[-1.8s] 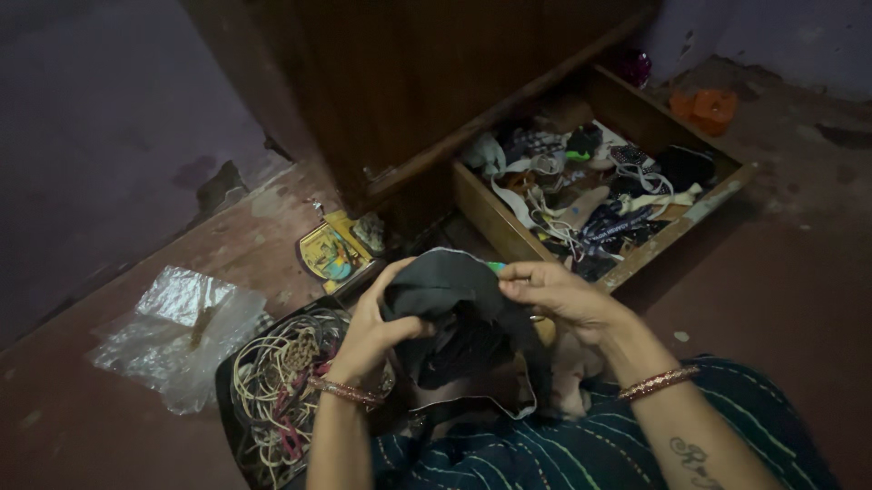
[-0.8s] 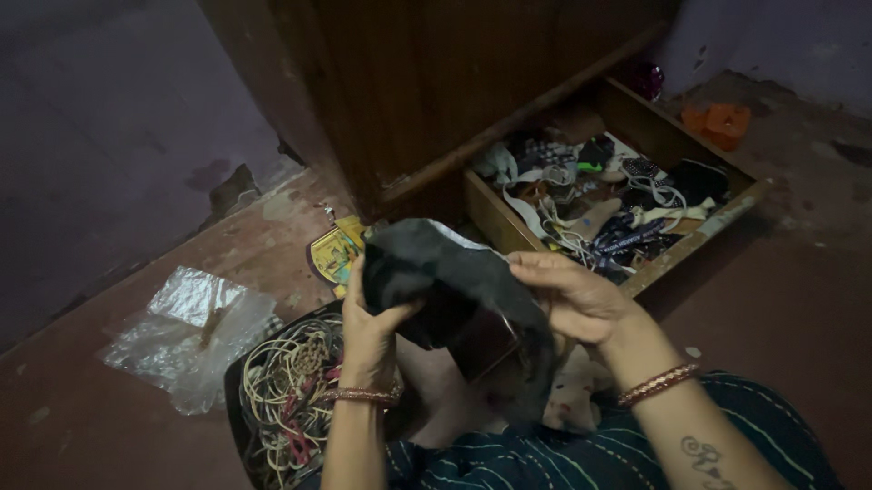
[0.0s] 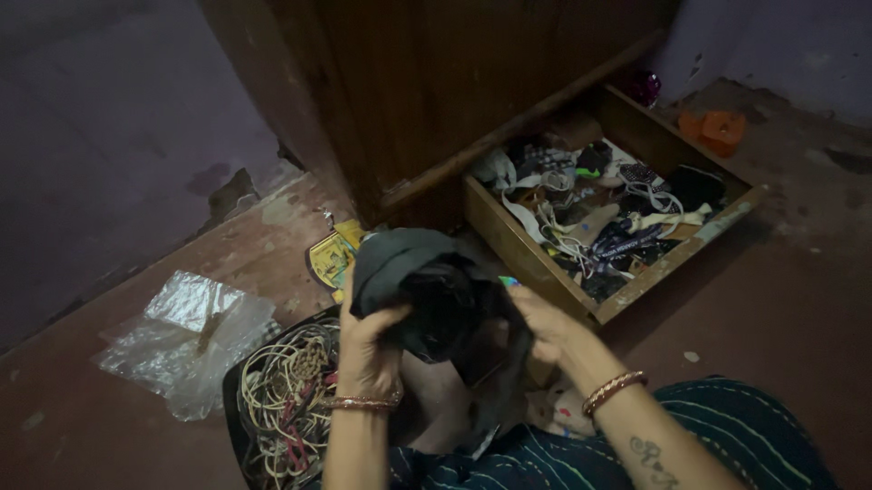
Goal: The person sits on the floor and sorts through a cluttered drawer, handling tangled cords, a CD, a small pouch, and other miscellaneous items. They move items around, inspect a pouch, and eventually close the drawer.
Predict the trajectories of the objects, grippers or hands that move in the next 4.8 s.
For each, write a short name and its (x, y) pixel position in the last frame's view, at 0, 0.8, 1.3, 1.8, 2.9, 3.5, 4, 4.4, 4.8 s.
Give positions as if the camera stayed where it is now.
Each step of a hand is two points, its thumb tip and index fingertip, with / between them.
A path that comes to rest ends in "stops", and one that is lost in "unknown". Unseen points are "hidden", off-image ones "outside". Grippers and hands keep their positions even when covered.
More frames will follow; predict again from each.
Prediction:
roll of black fabric: (425, 293) (417, 271) (408, 265) (413, 263) (435, 199) (449, 194) (463, 205) (473, 218) (482, 237)
left hand: (406, 310)/(377, 249) (408, 295)/(365, 249) (410, 289)/(351, 247) (420, 286)/(357, 253) (409, 214)/(443, 187) (414, 209)/(450, 186) (422, 220)/(461, 199) (428, 230)/(463, 210) (427, 230)/(465, 210)
right hand: (494, 304)/(488, 301) (480, 314)/(490, 244) (482, 309)/(492, 279) (481, 292)/(483, 294) (474, 298)/(510, 234) (552, 258)/(543, 234) (538, 237)/(538, 230) (551, 230)/(559, 211) (560, 233)/(529, 229)

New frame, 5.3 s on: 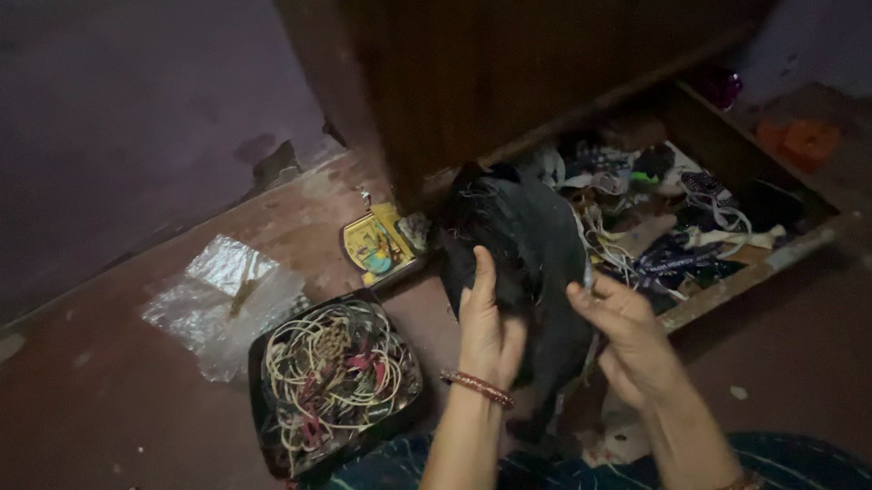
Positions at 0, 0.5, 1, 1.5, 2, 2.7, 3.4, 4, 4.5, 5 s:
roll of black fabric: (511, 245) (497, 247) (538, 260) (586, 245) (630, 233) (626, 259) (598, 315) (579, 342) (562, 341) (565, 328)
left hand: (476, 250)/(506, 235) (464, 259)/(496, 241) (504, 263)/(523, 257) (561, 282)/(565, 261) (640, 375)/(618, 324) (534, 330)/(540, 304) (515, 295)/(519, 278) (531, 290)/(532, 281) (525, 286)/(525, 275) (611, 351)/(596, 278)
right hand: (574, 287)/(556, 281) (561, 305)/(556, 295) (566, 294)/(601, 234) (591, 264)/(644, 212) (634, 252)/(685, 208) (636, 273)/(685, 231) (602, 339)/(630, 279) (596, 378)/(599, 291) (579, 381)/(586, 295) (587, 335)/(597, 276)

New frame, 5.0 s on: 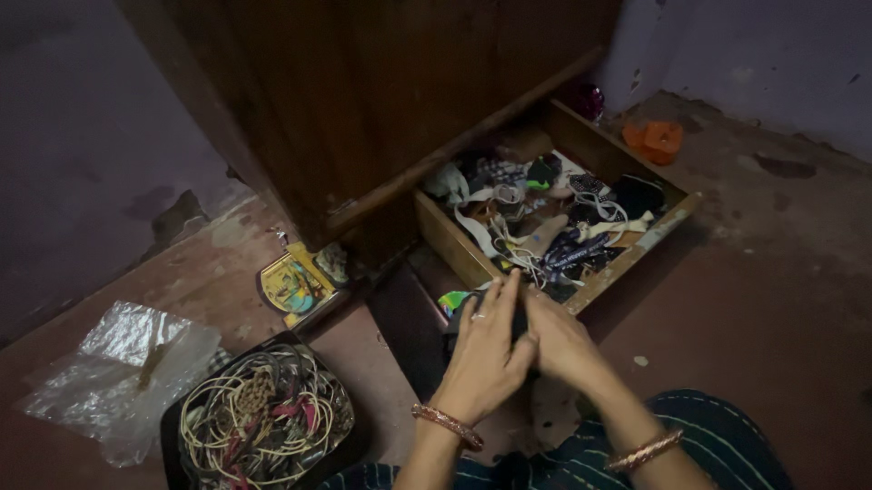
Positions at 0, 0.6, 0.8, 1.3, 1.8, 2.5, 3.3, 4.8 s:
roll of black fabric: (490, 324) (489, 328) (482, 339) (480, 286) (504, 245) (500, 177) (487, 187) (487, 187)
black pouch with white trim: (638, 193) (638, 193) (638, 193) (638, 193) (638, 193) (638, 193) (638, 193) (578, 206)
black and neon green item: (542, 174) (542, 174) (542, 174) (542, 174) (542, 174) (529, 201) (519, 220) (684, 289)
coiled white cord: (598, 201) (598, 201) (598, 201) (598, 201) (598, 201) (598, 201) (598, 201) (626, 256)
left hand: (531, 338)/(510, 271) (529, 377)/(541, 287) (516, 398)/(539, 306) (524, 331)/(584, 275) (562, 267)/(478, 239) (507, 226)/(502, 165) (543, 248)/(543, 224) (495, 208)/(497, 190)
right hand: (516, 327)/(517, 271) (502, 337)/(505, 280) (518, 365)/(496, 294) (553, 282)/(534, 259) (511, 290)/(533, 258) (606, 309)/(616, 282) (680, 339)/(687, 325) (692, 350)/(690, 330)

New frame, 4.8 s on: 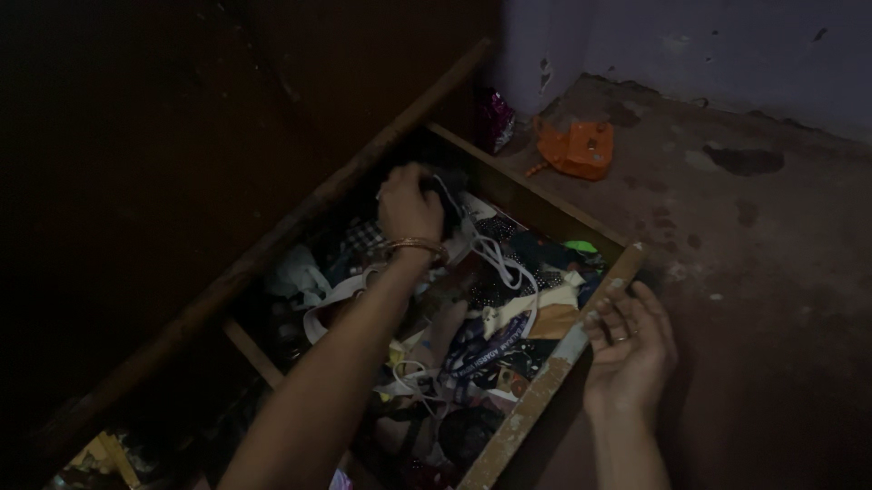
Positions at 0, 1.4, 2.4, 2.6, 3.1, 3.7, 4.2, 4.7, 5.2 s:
black pouch with white trim: (439, 197) (484, 199) (438, 185) (407, 170) (515, 220) (450, 181) (545, 247) hidden hidden
coiled white cord: (493, 249) (516, 251) (455, 267) (435, 251) (503, 300) (451, 260) (475, 265) (500, 269) (500, 269)
blue printed lanyard: (488, 348) (488, 348) (442, 284) (420, 264) (486, 311) (443, 293) (459, 311) (476, 331) (495, 352)
left hand: (424, 193)/(422, 173) (503, 220)/(488, 199) (453, 218)/(439, 193) (430, 200)/(424, 175) (527, 253)/(516, 228) (440, 206)/(424, 197) (534, 274)/(545, 231) (556, 333)/(575, 283) (430, 277)/(420, 239)
right hand: (638, 307)/(636, 285) (653, 310)/(656, 289) (649, 316)/(656, 294) (650, 317)/(654, 295) (651, 317)/(658, 294) (651, 318)/(656, 294) (644, 314)/(646, 292) (649, 303)/(648, 282) (565, 284)/(547, 264)

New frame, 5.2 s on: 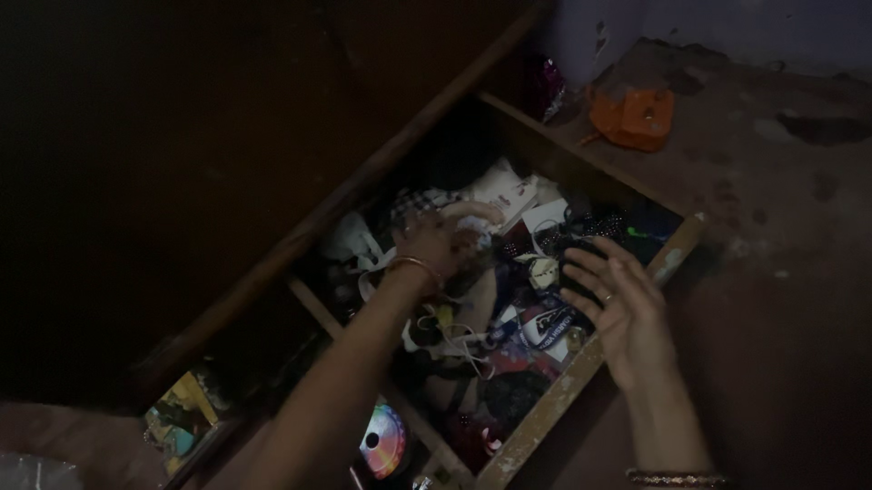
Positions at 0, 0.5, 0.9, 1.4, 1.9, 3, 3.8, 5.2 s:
lace spool with rainbow label: (381, 441) (381, 441) (381, 441) (381, 441) (381, 441) (381, 441) (381, 441) (401, 278)
shiny maroon wallet: hidden hidden hidden hidden hidden (394, 316) (407, 326) (397, 377)
curved pale pink piece: (471, 211) (471, 211) (479, 208) (423, 193) (411, 188) (455, 116) stops
left hand: (468, 249)/(458, 211) (402, 299)/(416, 280) (467, 237)/(487, 216) (444, 240)/(427, 208) (424, 233)/(419, 194) (412, 319)/(418, 299) (419, 275)/(420, 255) (414, 290)/(413, 238)
right hand: (614, 258)/(594, 237) (624, 260)/(604, 240) (624, 262)/(603, 242) (628, 261)/(609, 241) (613, 254)/(594, 236) (454, 299)/(457, 283) (439, 341)/(454, 322) (457, 246)/(443, 244)

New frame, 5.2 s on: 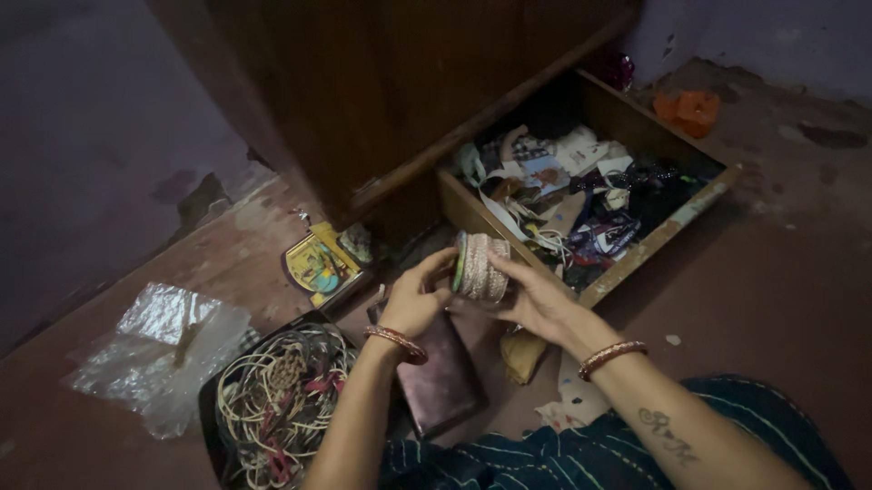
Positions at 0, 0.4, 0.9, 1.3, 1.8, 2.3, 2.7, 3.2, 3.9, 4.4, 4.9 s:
lace spool with rainbow label: (481, 267) (486, 222) (542, 203) (507, 232) (481, 244) (502, 256) (527, 232) (484, 275) (495, 334) (553, 266) (565, 248)
left hand: (446, 295)/(452, 246) (476, 331)/(492, 299) (452, 275)/(461, 283) (487, 280)/(460, 246) (487, 256)/(464, 255) (448, 239)/(501, 282) (529, 299)/(539, 323) (463, 301)/(467, 316) (450, 306)/(457, 296) (476, 326)/(484, 310) (467, 323)/(475, 310)
right hand: (496, 259)/(478, 256) (525, 208)/(495, 204) (554, 192)/(544, 185) (522, 238)/(534, 210) (487, 294)/(510, 208) (520, 274)/(509, 213) (497, 262)/(548, 196) (508, 272)/(498, 244) (525, 311)/(486, 277) (551, 255)/(544, 230) (560, 268)/(564, 221)

